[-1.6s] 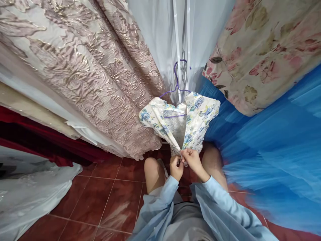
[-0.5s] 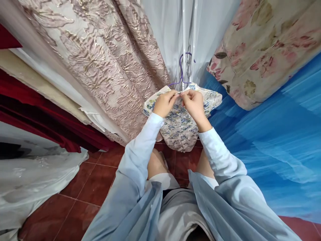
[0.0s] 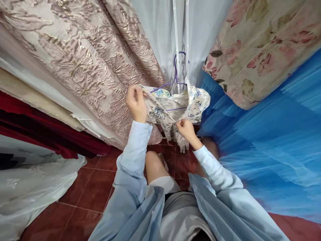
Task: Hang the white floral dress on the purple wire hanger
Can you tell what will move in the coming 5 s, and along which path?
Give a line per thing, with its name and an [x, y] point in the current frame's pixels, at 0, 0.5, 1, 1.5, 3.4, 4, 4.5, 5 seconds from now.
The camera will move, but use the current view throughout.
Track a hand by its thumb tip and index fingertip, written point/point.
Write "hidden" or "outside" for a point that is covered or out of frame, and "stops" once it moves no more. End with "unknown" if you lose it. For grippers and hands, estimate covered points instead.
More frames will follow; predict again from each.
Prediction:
white dress with blue floral print: [176, 112] [185, 125] [194, 147] [188, 129] [141, 142] [179, 122] [180, 122] [184, 123]
purple wire hanger: [177, 90] [177, 90] [177, 90] [177, 90] [168, 96] [184, 82] [184, 94] [183, 96]
left hand: [139, 89]/[143, 93] [157, 115]/[161, 117] [194, 138]/[192, 141] [159, 129]/[160, 132] [177, 91]/[177, 103] [190, 67]/[197, 83] [176, 136]/[180, 134] [175, 150]/[169, 144]
right hand: [176, 124]/[180, 128] [178, 139]/[178, 137] [195, 138]/[200, 142] [205, 95]/[206, 97] [165, 129]/[164, 125] [186, 158]/[186, 163] [179, 145]/[179, 142] [180, 148]/[182, 152]

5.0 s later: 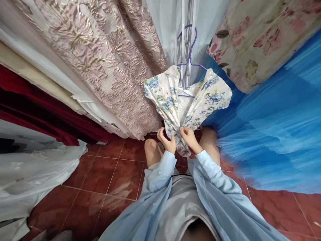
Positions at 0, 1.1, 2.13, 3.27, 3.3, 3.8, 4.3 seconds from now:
white dress with blue floral print: [185, 107] [189, 106] [196, 111] [194, 112] [192, 112] [182, 101] [181, 100]
left hand: [175, 133]/[169, 127] [182, 84]/[183, 79] [177, 104]/[176, 109] [169, 113]/[168, 120] [166, 112]/[166, 118] [145, 90]/[149, 92] [140, 82]/[144, 83]
right hand: [180, 131]/[182, 135] [187, 74]/[185, 80] [180, 116]/[181, 108] unknown

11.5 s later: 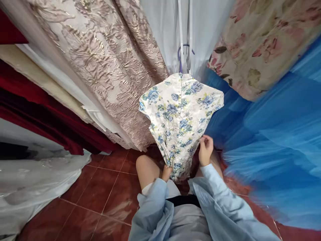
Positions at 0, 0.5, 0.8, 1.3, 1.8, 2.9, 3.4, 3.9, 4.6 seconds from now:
white dress with blue floral print: [180, 120] [179, 119] [181, 121] [183, 116] [184, 109] [178, 124] [176, 140] [201, 127] [184, 111]
right hand: [201, 139]/[202, 137] [182, 80]/[185, 83] [181, 84]/[183, 89] [184, 87]/[188, 92] [181, 95]/[187, 101] [175, 130]/[177, 131] [179, 126]/[178, 129] [225, 94]/[222, 97] [204, 88]/[202, 90]

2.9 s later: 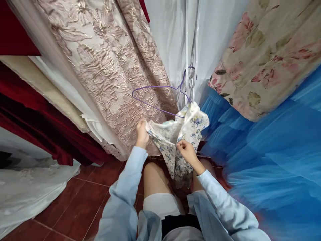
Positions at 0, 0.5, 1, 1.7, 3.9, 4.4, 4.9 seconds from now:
white dress with blue floral print: [180, 139] [179, 159] [205, 145] [186, 126] hidden hidden [185, 133]
purple wire hanger: [173, 98] [173, 98] [173, 98] [173, 98] hidden hidden [188, 100]
right hand: [176, 145]/[178, 147] [182, 144]/[181, 147] [228, 114]/[225, 116] [207, 106]/[205, 107] [184, 187]/[170, 182] [189, 180]/[180, 181] [184, 151]/[186, 149]

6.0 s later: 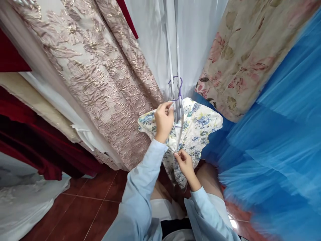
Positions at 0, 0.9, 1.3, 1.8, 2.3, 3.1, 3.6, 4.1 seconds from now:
white dress with blue floral print: [182, 134] [182, 131] [182, 130] [183, 132] [180, 134] [181, 132] [187, 143] [205, 155]
left hand: [171, 108]/[172, 104] [181, 155]/[181, 159] [184, 146]/[181, 151] [182, 106]/[182, 111] [177, 118]/[181, 117] [147, 99]/[149, 100] unknown
right hand: [175, 153]/[178, 159] [179, 159]/[180, 161] [179, 160]/[181, 163] [180, 161]/[182, 164] [182, 132]/[181, 131] [179, 140]/[182, 147] [178, 154]/[177, 157] [189, 165]/[188, 160]

